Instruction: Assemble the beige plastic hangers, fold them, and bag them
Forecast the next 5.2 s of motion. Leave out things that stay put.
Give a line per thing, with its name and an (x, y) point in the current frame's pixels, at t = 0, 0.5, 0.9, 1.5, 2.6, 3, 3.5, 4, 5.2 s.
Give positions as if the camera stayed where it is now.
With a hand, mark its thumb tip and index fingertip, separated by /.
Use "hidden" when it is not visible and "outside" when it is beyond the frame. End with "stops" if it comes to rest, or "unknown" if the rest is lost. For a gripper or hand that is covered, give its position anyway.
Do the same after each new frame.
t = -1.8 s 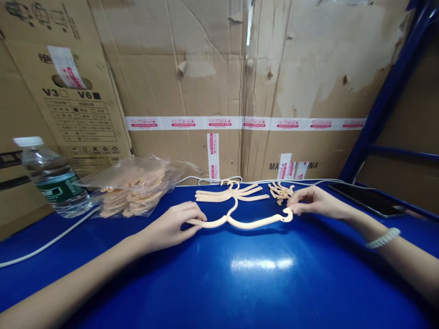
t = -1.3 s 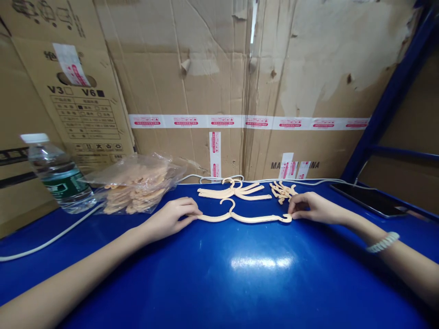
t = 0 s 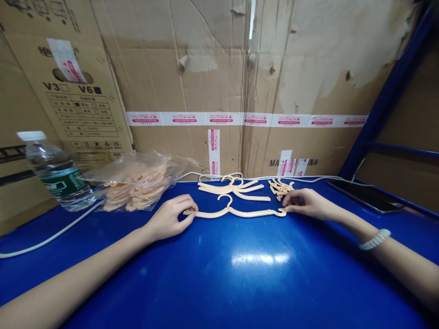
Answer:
beige plastic hanger: (234, 191) (234, 191) (234, 191) (234, 191) (234, 191) (234, 191) (233, 191) (242, 181) (227, 197)
left hand: (193, 212)/(197, 215) (190, 212)/(193, 214) (191, 209)/(194, 211) (193, 209)/(195, 211) (191, 201)/(184, 210) (193, 203)/(189, 206) (178, 198)/(194, 190) (188, 200)/(200, 194) (206, 214)/(217, 208)
right hand: (284, 208)/(285, 208) (283, 208)/(285, 210) (281, 200)/(282, 203) (287, 189)/(285, 197) (285, 188)/(293, 196) (276, 192)/(272, 194) (260, 199)/(258, 201) (269, 193)/(272, 194) (283, 189)/(287, 194)

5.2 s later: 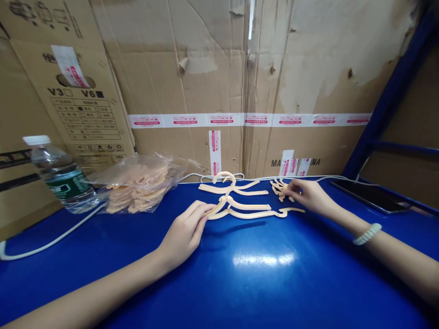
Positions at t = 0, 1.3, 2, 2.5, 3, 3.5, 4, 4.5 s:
beige plastic hanger: (228, 198) (227, 199) (228, 206) (229, 206) (229, 202) (226, 194) (225, 205) (229, 218)
small beige hanger end hook: hidden (282, 174) (280, 194) (282, 193) (284, 190) (285, 187) (286, 199) (287, 217)
left hand: (207, 215)/(218, 210) (205, 215)/(217, 210) (206, 216)/(218, 212) (205, 217)/(218, 213) (206, 216)/(219, 211) (209, 216)/(217, 207) (198, 210)/(200, 211) (202, 223)/(206, 225)
right hand: (285, 190)/(289, 194) (279, 191)/(278, 185) (271, 203)/(272, 207) (272, 203)/(275, 207) (273, 200)/(276, 204) (272, 196)/(273, 196) (290, 197)/(289, 196) (288, 217)/(293, 215)

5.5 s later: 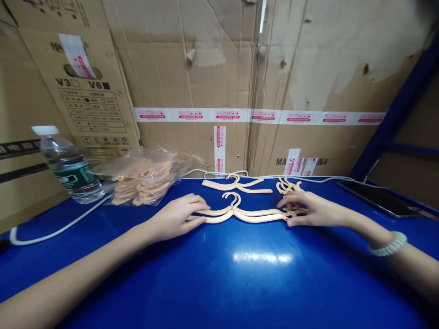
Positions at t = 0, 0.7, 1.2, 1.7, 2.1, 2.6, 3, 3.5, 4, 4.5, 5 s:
left hand: (205, 217)/(212, 213) (207, 213)/(214, 210) (200, 208)/(201, 212) (199, 209)/(199, 214) (202, 206)/(200, 210) (200, 205)/(199, 209) (200, 203)/(195, 211) (197, 195)/(204, 193) (211, 190)/(217, 185) (217, 190)/(218, 188) (212, 185)/(215, 185)
right hand: (285, 225)/(279, 211) (284, 221)/(281, 211) (291, 183)/(303, 194) (289, 184)/(301, 195) (286, 186)/(297, 197) (285, 187)/(290, 194) (286, 187)/(291, 193) (296, 184)/(296, 191) (288, 190)/(281, 192) (286, 191)/(283, 194) (303, 173)/(299, 175)

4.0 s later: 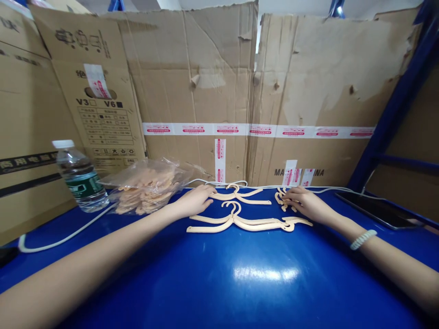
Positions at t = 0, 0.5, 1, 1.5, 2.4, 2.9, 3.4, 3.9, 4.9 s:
beige plastic hanger: (236, 196) (237, 196) (234, 191) (232, 209) (231, 214) (232, 216) (232, 210) (230, 206) (226, 199)
small beige hanger end hook: hidden hidden (296, 185) (272, 197) (282, 204) (282, 204) (287, 200) (288, 199) (295, 190)
left hand: (211, 200)/(217, 195) (217, 200)/(219, 198) (213, 195)/(215, 195) (209, 223)/(218, 220) (206, 221)/(213, 221) (207, 222)/(214, 222) (208, 222)/(214, 222) (209, 222)/(214, 221) (210, 222)/(212, 218)
right hand: (285, 201)/(279, 202) (283, 201)/(282, 205) (298, 185)/(295, 186) (276, 202)/(272, 202) (274, 212)/(274, 216) (273, 214)/(278, 216) (273, 207)/(281, 212) (273, 209)/(281, 212) (291, 193)/(288, 192)

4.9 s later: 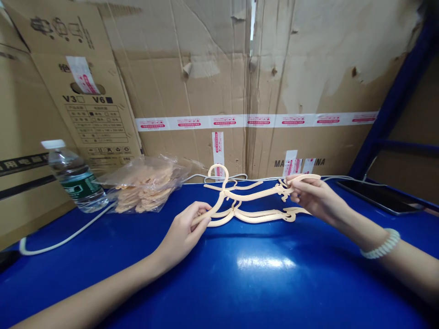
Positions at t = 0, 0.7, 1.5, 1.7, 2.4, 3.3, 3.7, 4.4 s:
beige plastic hanger: (226, 193) (234, 220) (234, 217) stops
small beige hanger end hook: (296, 180) (297, 223) (295, 225) (296, 222) (295, 219) (300, 221) stops
left hand: (210, 216)/(212, 212) (207, 228)/(207, 231) (205, 219)/(211, 210) (207, 219)/(214, 209) (206, 220)/(213, 209) (201, 222)/(202, 230) (199, 219)/(196, 228) (201, 214)/(200, 221)
right hand: (292, 183)/(289, 182) (299, 223)/(302, 220) (280, 224)/(272, 211) (282, 221)/(276, 212) (280, 214)/(277, 209) (293, 180)/(302, 192) (294, 180)/(302, 191) (291, 185)/(293, 190)

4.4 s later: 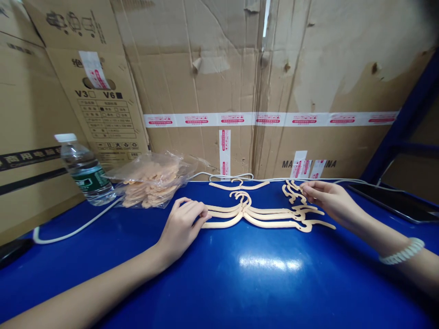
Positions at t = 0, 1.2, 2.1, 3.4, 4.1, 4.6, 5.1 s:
beige plastic hanger: (241, 186) (241, 186) (241, 186) (247, 176) (237, 200) (237, 207) (236, 208)
small beige hanger end hook: hidden hidden hidden hidden (301, 184) (280, 191) (296, 190)
left hand: (207, 212)/(205, 219) (210, 212)/(192, 231) (204, 207)/(212, 207) (232, 182)/(230, 182) (218, 221)/(229, 211) (214, 219)/(227, 210) (215, 219)/(226, 212)
right hand: (302, 187)/(303, 191) (306, 179)/(309, 195) (296, 186)/(307, 202) (302, 195)/(293, 197) (303, 182)/(293, 183) (290, 193)/(285, 196) (285, 205)/(283, 204)

